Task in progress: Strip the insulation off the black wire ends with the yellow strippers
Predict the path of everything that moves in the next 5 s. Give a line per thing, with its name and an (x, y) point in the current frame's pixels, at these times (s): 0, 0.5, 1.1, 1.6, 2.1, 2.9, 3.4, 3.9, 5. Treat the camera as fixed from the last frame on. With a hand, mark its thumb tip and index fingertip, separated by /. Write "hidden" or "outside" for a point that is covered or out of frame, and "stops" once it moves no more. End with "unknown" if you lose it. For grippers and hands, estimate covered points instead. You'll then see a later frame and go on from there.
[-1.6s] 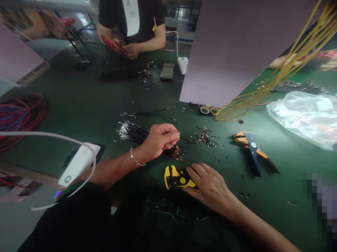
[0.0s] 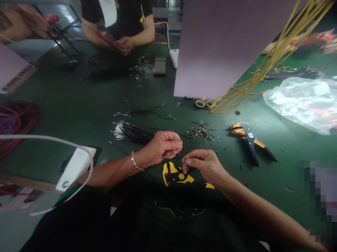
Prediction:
short black wire: (182, 155) (182, 157) (183, 156) (184, 158) (187, 155) (193, 150) (196, 147) (192, 157) (192, 158)
left hand: (186, 143)/(178, 148) (187, 145)/(180, 150) (187, 147)/(181, 151) (184, 142)/(176, 147) (183, 139)/(174, 145) (189, 174)/(192, 178) (187, 171)/(196, 168) (184, 147)/(189, 146) (184, 156)/(185, 159)
right hand: (185, 162)/(183, 161) (184, 162)/(183, 161) (186, 160)/(184, 163) (187, 161)/(186, 166) (191, 157)/(190, 160) (190, 153)/(188, 151) (201, 144)/(200, 147) (192, 153)/(190, 158) (189, 158)/(188, 162)

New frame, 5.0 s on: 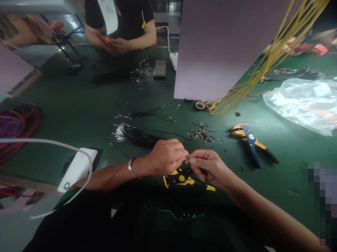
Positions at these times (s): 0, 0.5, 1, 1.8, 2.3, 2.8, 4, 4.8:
left hand: (184, 158)/(185, 161) (183, 159)/(178, 163) (182, 160)/(177, 164) (186, 154)/(186, 156) (185, 154)/(188, 155) (183, 154)/(186, 156) (181, 154)/(181, 160) (180, 158)/(177, 163)
right hand: (189, 160)/(188, 164) (187, 162)/(188, 167) (187, 165)/(186, 171) (189, 159)/(187, 163) (189, 159)/(187, 162) (189, 159)/(187, 163) (188, 161)/(187, 164) (186, 166)/(186, 169)

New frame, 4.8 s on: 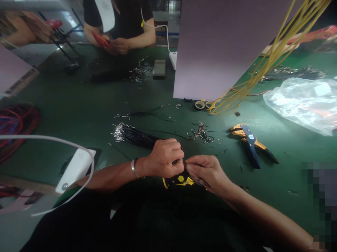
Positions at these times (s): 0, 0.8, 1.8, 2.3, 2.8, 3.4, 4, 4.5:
short black wire: (186, 165) (187, 164) (187, 164) (193, 159) (189, 157) (193, 150) (208, 140) (204, 143)
left hand: (179, 158)/(176, 163) (179, 156)/(175, 161) (180, 157)/(174, 164) (177, 140)/(179, 145) (184, 152)/(189, 153) (179, 145)/(184, 143) (189, 154)/(192, 155) unknown
right hand: (185, 167)/(185, 169) (186, 164)/(184, 168) (185, 165)/(187, 172) (192, 158)/(190, 161) (189, 159)/(188, 163) (192, 155)/(189, 156) (207, 146)/(206, 145) (202, 147)/(202, 146)

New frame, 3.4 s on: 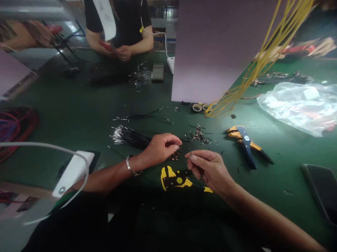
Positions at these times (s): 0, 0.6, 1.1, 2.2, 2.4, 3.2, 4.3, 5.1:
short black wire: (190, 152) (204, 142) (200, 145) (187, 153) (187, 153) (186, 154) (184, 150) (177, 140)
left hand: (177, 147)/(182, 145) (187, 156)/(189, 156) unknown
right hand: (190, 157)/(187, 157) (203, 147)/(203, 146) (199, 149)/(199, 147) (193, 152)/(192, 152) (193, 152)/(193, 152) (190, 155)/(190, 155) (191, 152)/(188, 150) (184, 190)/(178, 173)

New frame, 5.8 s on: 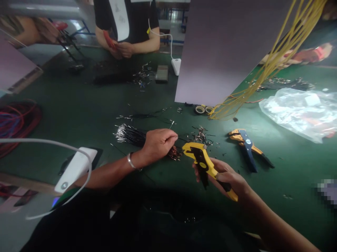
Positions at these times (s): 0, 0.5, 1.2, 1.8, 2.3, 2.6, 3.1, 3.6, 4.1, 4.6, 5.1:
yellow and black wire strippers: (204, 166) (208, 160) (204, 163) (203, 164) (201, 166) (201, 165) (201, 166) (201, 167) (201, 168) (199, 168) (202, 165)
short black wire: (179, 137) (181, 139) (183, 144) (184, 146) stops
left hand: (175, 136)/(177, 139) (178, 139)/(180, 142) (183, 147)/(183, 149) (183, 148)/(184, 151) (182, 149)/(184, 151) (181, 149)/(184, 151) (181, 150)/(183, 151) (180, 150)/(183, 151) (180, 150)/(183, 151) (179, 150)/(180, 152) (180, 149)/(180, 152)
right hand: (217, 178)/(198, 164) (207, 174)/(197, 157) (202, 179)/(191, 161) (198, 176)/(190, 160) (193, 175)/(188, 163) (192, 175)/(189, 164) (190, 175)/(188, 165) (190, 172)/(189, 168) (190, 173)/(191, 170) (190, 172)/(191, 174) (192, 170)/(193, 169)

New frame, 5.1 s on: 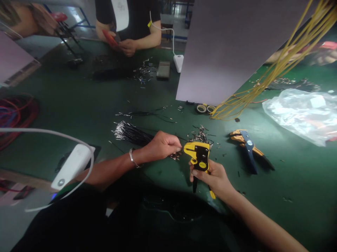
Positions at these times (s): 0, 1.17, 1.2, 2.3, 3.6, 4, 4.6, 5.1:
yellow and black wire strippers: (202, 166) (212, 157) (211, 159) (182, 180) stops
short black wire: (182, 147) (180, 139) (180, 140) (180, 138) (185, 150) (187, 155) (188, 154) (185, 152)
left hand: (180, 148)/(180, 152) (177, 141)/(176, 143) (177, 141)/(176, 143) (175, 141)/(174, 146) (177, 157)/(177, 160) (179, 163)/(180, 164) (183, 155)/(182, 161) (184, 151)/(181, 152)
right hand: (192, 171)/(193, 170) (203, 162)/(201, 156) (202, 163)/(199, 156) (184, 185)/(180, 169) (191, 152)/(185, 155) (190, 154)/(186, 158) (192, 153)/(189, 158) (191, 155)/(188, 154)

